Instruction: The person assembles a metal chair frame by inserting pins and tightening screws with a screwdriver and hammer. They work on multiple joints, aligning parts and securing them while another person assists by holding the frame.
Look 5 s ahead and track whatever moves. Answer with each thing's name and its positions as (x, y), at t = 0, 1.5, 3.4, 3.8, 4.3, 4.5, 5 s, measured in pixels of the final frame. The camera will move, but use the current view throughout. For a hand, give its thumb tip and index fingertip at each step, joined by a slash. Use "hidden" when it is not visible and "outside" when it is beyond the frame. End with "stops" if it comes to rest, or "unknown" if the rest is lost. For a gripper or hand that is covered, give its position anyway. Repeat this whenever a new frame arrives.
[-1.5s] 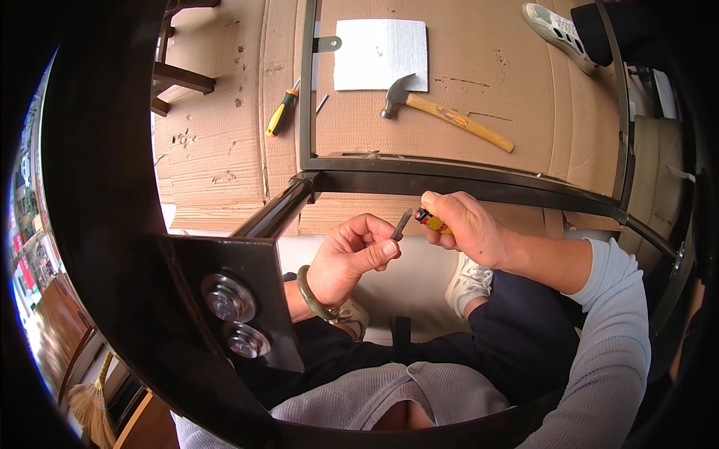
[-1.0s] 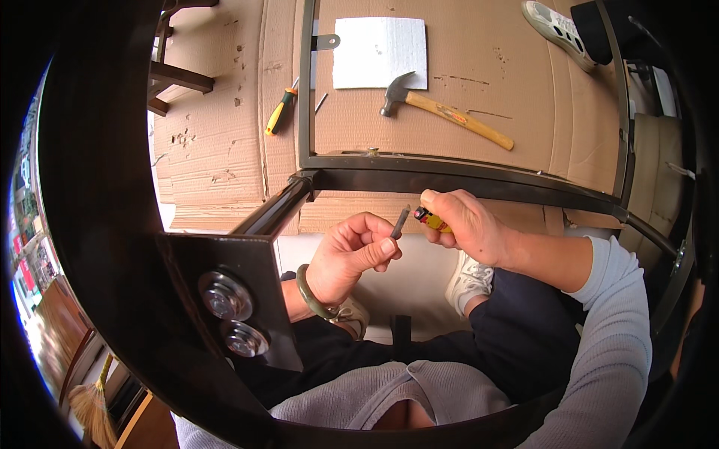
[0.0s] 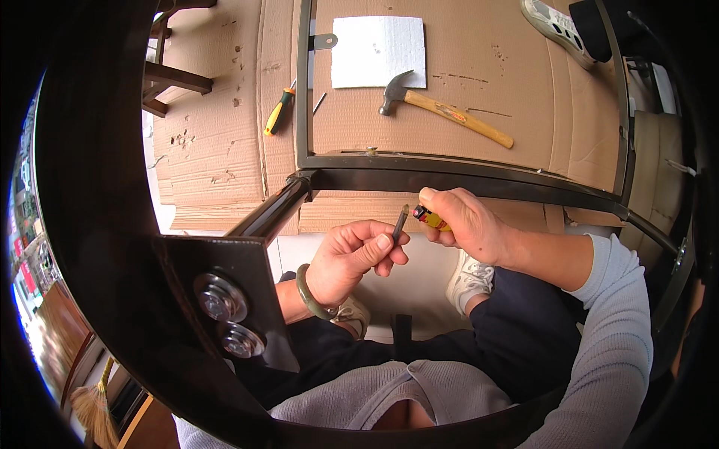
short gray stick: (400, 223) (393, 142) (381, 143) (374, 144) (368, 140) stops
left hand: (384, 241)/(400, 237) (398, 234)/(409, 233) unknown
right hand: (423, 186)/(437, 233) (426, 134)/(404, 127) (393, 137)/(381, 135) (382, 137)/(372, 144) (365, 127)/(365, 140) (358, 124)/(361, 138) (354, 123)/(362, 130)

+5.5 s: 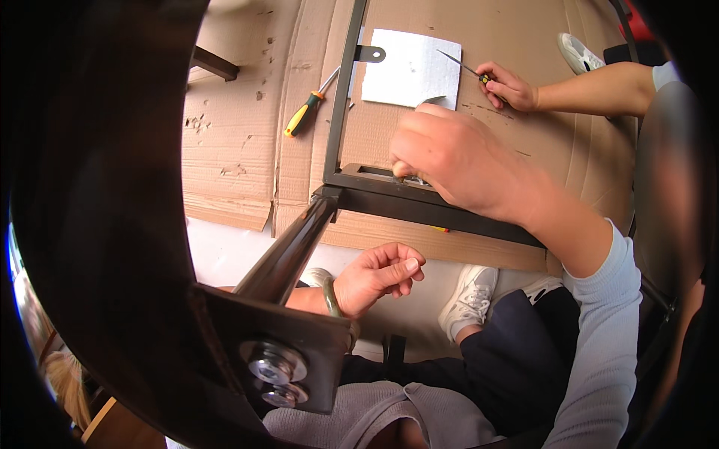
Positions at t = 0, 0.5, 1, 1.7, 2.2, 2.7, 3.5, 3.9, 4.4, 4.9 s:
short gray stick: (404, 169) (418, 177) (406, 170) (420, 226) (432, 295) (426, 275) (409, 267) (414, 260) (412, 268) (409, 259)
left hand: (411, 261)/(420, 263) (412, 262)/(421, 264) (411, 261)/(420, 263) (397, 321)/(400, 321) (399, 329)/(387, 330) (394, 317)/(384, 319) (394, 299)/(385, 308) (389, 292)/(382, 302) (291, 379)/(272, 371) (368, 415)/(361, 404)
right hand: (413, 165)/(416, 158) (435, 169)/(440, 165) (417, 165)/(417, 161) (453, 233)/(442, 223) (447, 303)/(444, 292) (432, 286)/(429, 273) (425, 284)/(416, 268) (430, 275)/(421, 263) (422, 283)/(417, 273) (421, 272)/(417, 263)

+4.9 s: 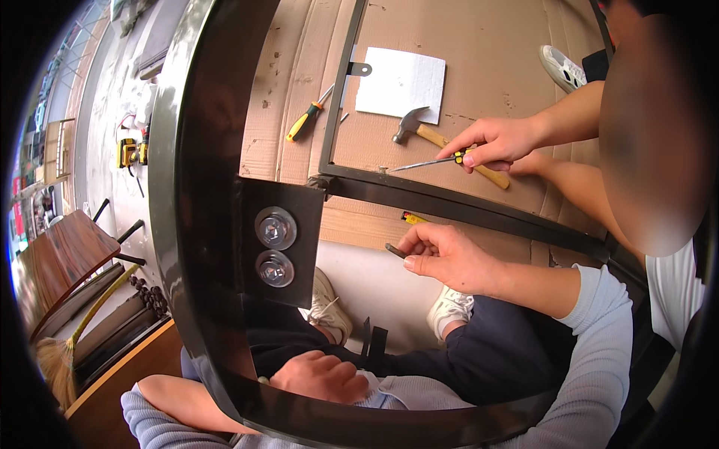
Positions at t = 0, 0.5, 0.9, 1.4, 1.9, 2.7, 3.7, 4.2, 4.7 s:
short gray stick: (397, 251) (404, 237) (426, 190) (412, 186) (407, 177) (439, 181) (402, 182) (398, 183) (394, 183)
left hand: (359, 397)/(351, 386) (366, 417)/(364, 409) (373, 424)/(374, 415) unknown
right hand: (407, 263)/(403, 256) (412, 252)/(407, 243) (437, 203)/(437, 191) (433, 189)/(430, 184) (428, 182)/(426, 175) (454, 178)/(451, 179) (418, 177)/(415, 173) (420, 177)/(413, 174) (409, 183)/(406, 179)

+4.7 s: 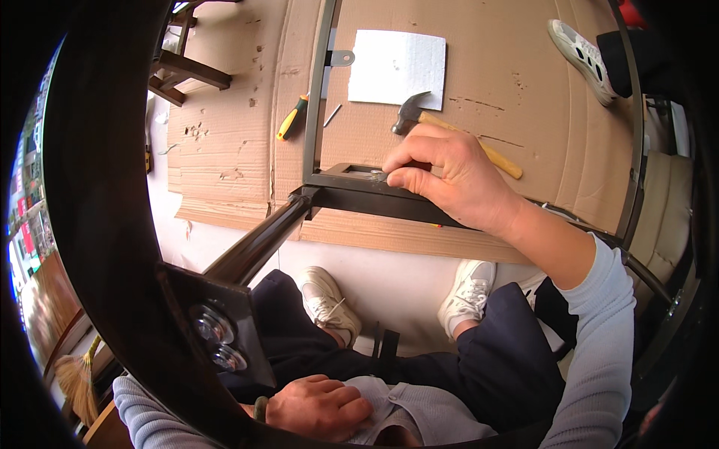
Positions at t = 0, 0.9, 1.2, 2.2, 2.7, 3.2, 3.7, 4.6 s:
short gray stick: (382, 176) (389, 174) (374, 167) (322, 143) (401, 151) (403, 162) (389, 169) (358, 125)
right hand: (400, 176)/(396, 171) (412, 167)/(398, 169) (419, 165)/(413, 169) (344, 137)/(334, 132) (416, 151)/(411, 147) (415, 165)/(412, 159) (405, 163)/(409, 160) (353, 112)/(365, 117)

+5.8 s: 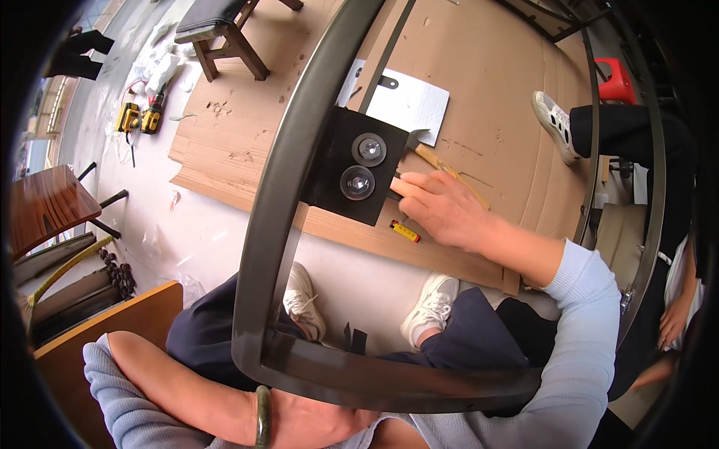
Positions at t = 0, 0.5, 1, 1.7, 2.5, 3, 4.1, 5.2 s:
yellow lighter: (406, 231) (406, 231) (406, 231) (406, 231) (406, 231) (404, 231) (293, 151) (293, 151)
short gray stick: hidden hidden (418, 162) (419, 189) hidden hidden (308, 167) hidden
left hand: (364, 411)/(370, 396) (361, 417)/(373, 398) (363, 407)/(373, 386) (360, 410)/(369, 392) (351, 428)/(349, 420) (354, 417)/(361, 404) (355, 420)/(363, 405) (351, 433)/(355, 425)
right hand: (421, 215)/(418, 206) (413, 155)/(409, 165) (425, 156)/(419, 163) (429, 191)/(425, 193) (416, 264)/(403, 260) (418, 252)/(417, 244) (312, 169)/(320, 156) (373, 308)/(364, 311)

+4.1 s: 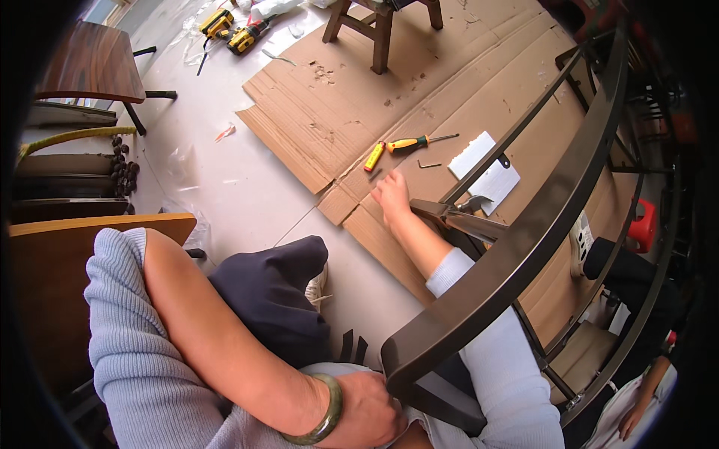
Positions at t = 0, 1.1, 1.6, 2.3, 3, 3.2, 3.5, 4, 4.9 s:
left hand: (382, 429)/(387, 417) (357, 439)/(362, 432) (360, 436)/(367, 429) (372, 435)/(378, 426) (370, 437)/(377, 428) stops
right hand: (380, 179)/(389, 171) (435, 340)/(418, 339) (440, 373)/(423, 379) (409, 368)/(366, 378) (408, 367)/(358, 371) (409, 368)/(359, 370) (411, 366)/(362, 372) (406, 364)/(358, 366) (399, 347)/(362, 363)

